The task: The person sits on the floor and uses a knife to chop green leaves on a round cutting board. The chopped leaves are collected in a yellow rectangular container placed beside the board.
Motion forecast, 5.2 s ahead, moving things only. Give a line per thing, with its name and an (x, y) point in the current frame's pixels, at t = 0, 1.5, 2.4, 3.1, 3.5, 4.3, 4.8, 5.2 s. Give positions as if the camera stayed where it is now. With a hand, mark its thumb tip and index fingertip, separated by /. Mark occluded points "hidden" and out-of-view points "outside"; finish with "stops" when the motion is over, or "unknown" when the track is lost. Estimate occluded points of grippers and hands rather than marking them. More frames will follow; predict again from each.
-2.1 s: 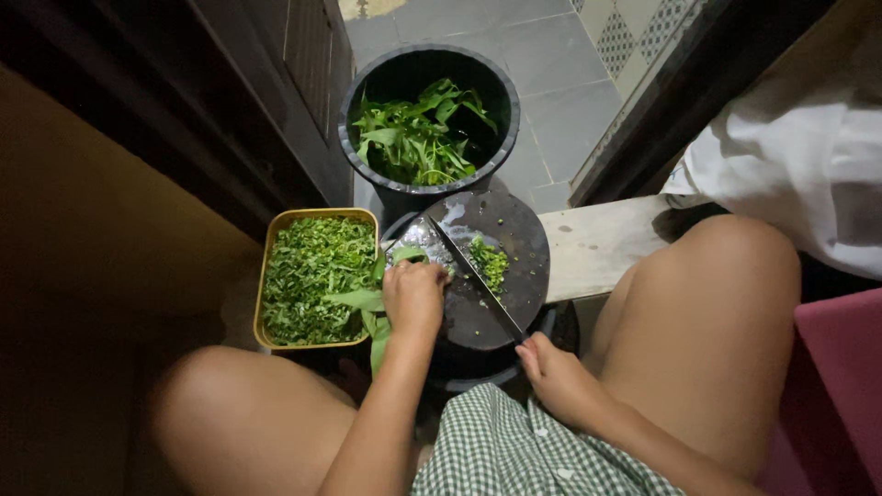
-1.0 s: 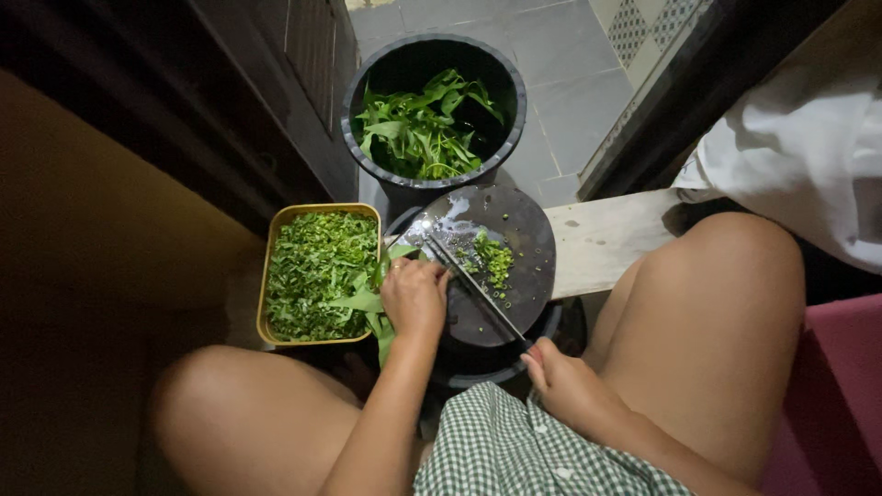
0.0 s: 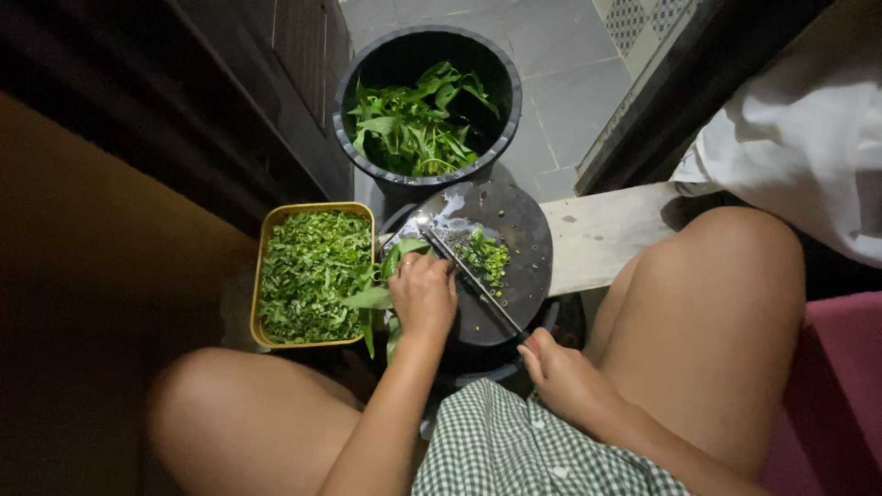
kitchen knife: (481, 288) (472, 289) (472, 290) (469, 285) (476, 287) (482, 286) (461, 276) (476, 285)
right hand: (523, 350)/(539, 350) (512, 350)/(528, 350) (518, 349)/(531, 348) (513, 345)/(526, 339) (518, 344)/(533, 342) (523, 348)/(537, 351) (501, 333)/(514, 330) (516, 344)/(530, 343)

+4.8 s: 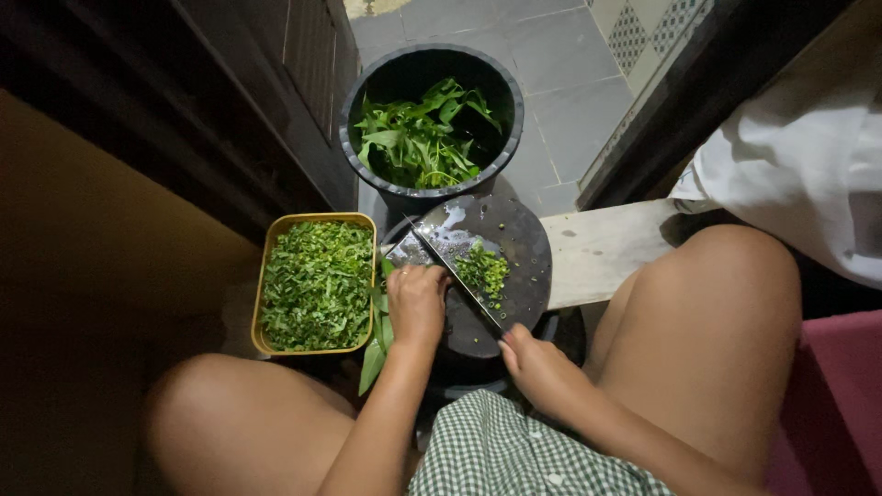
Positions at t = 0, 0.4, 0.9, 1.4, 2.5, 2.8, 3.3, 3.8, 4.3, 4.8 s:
kitchen knife: (463, 288) (477, 297) (459, 288) (475, 301) (466, 302) (450, 290) (484, 293) (462, 297) (447, 285) (476, 289)
right hand: (501, 346)/(515, 343) (517, 357)/(530, 356) (502, 344)/(516, 338) (520, 360)/(533, 357) (511, 360)/(527, 357) (492, 341)/(506, 337) (525, 359)/(538, 360) (509, 358)/(525, 353) (488, 332)/(503, 328) (519, 354)/(523, 344)

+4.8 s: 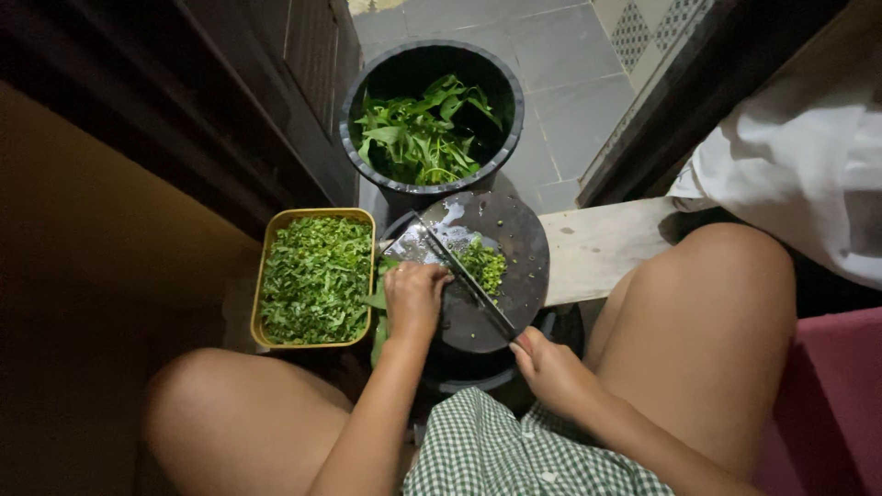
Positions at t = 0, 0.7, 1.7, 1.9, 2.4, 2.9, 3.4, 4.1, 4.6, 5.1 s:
kitchen knife: (474, 285) (464, 289) (451, 279) (464, 293) (483, 260) (457, 284) (444, 273) (457, 277) (441, 262) (450, 275)
right hand: (516, 350)/(520, 341) (508, 346)/(521, 343) (492, 330)/(503, 324) (510, 349)/(521, 343) (518, 323)/(529, 320) (500, 331)/(513, 327) (481, 322)/(498, 316) (502, 330)/(520, 326) (479, 308)/(493, 303) (496, 330)/(512, 322)

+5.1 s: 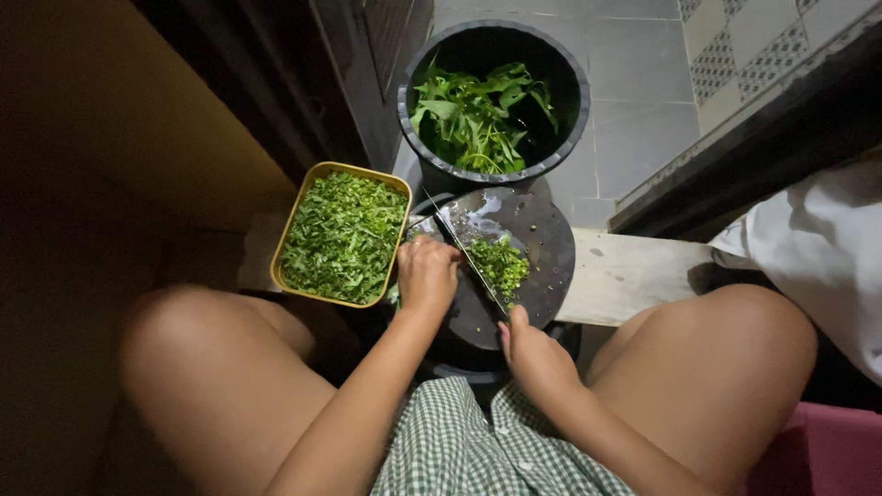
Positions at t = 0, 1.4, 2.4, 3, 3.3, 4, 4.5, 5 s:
bunch of green leaves: (395, 281) (395, 282) (402, 279) (400, 278) (400, 279) (405, 269) (459, 267) hidden
right hand: (502, 329)/(520, 326) (507, 328)/(523, 327) (495, 319)/(510, 319) (502, 335)/(518, 333) (488, 312)/(502, 312) (488, 317)/(502, 316) (499, 317)/(515, 317) (484, 311)/(497, 309)

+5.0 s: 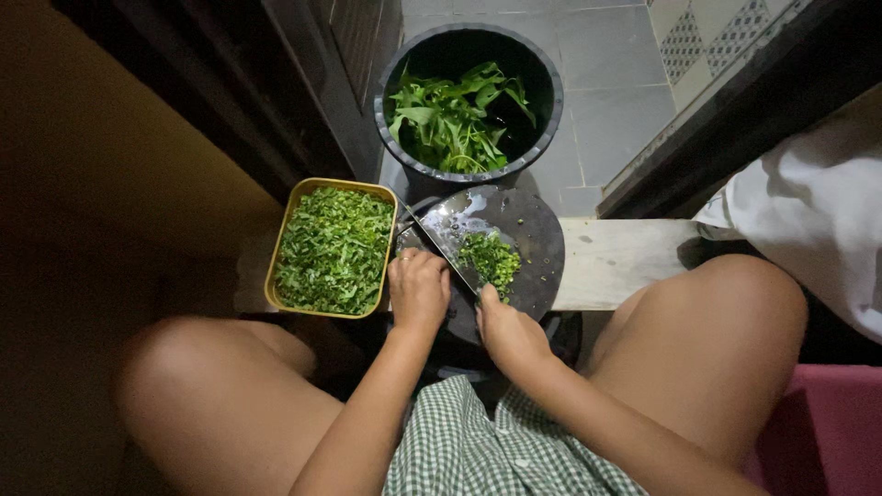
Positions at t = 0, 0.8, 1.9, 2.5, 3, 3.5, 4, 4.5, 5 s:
kitchen knife: (446, 262) (448, 260) (457, 247) (458, 261) (463, 267) (455, 252) (451, 266) (457, 271) (451, 258)
right hand: (480, 309)/(492, 305) (483, 315)/(498, 312) (489, 304)/(503, 301) (496, 321)/(512, 319) (501, 323)/(517, 318) (486, 305)/(502, 302) (490, 321)/(504, 317) (498, 329)/(513, 324) (486, 312)/(502, 310)

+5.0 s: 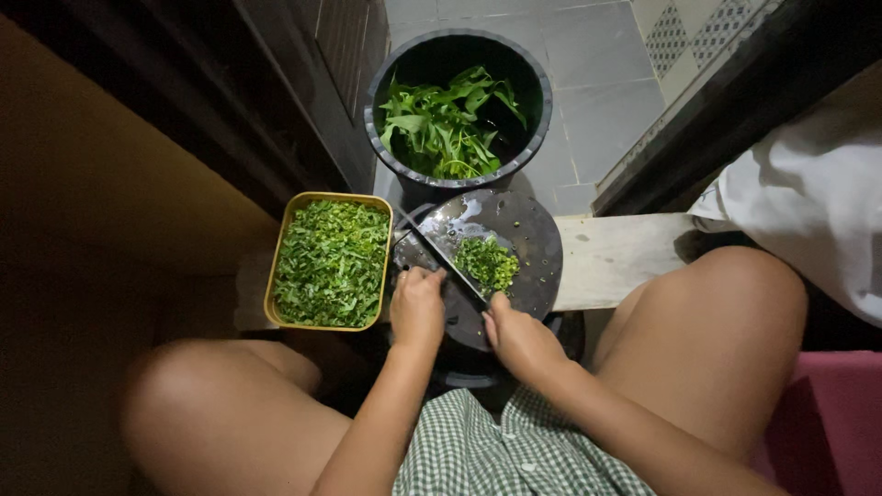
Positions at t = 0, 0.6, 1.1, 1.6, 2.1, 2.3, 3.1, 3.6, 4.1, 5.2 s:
kitchen knife: (449, 265) (451, 272) (457, 284) (454, 260) (455, 272) (457, 254) (460, 263) (451, 271) (465, 282) (452, 263)
left hand: (433, 284)/(442, 272) (447, 286)/(445, 284) (440, 274)/(437, 270) (440, 281)/(439, 273) (451, 279)/(448, 273) (446, 284)/(449, 271) stops
right hand: (487, 316)/(503, 313) (493, 325)/(506, 320) (501, 341)/(517, 334) (491, 316)/(505, 312) (498, 332)/(511, 324) (492, 312)/(508, 310) (498, 319)/(514, 316) (490, 323)/(504, 320) (507, 336)/(524, 331) (487, 310)/(502, 307)

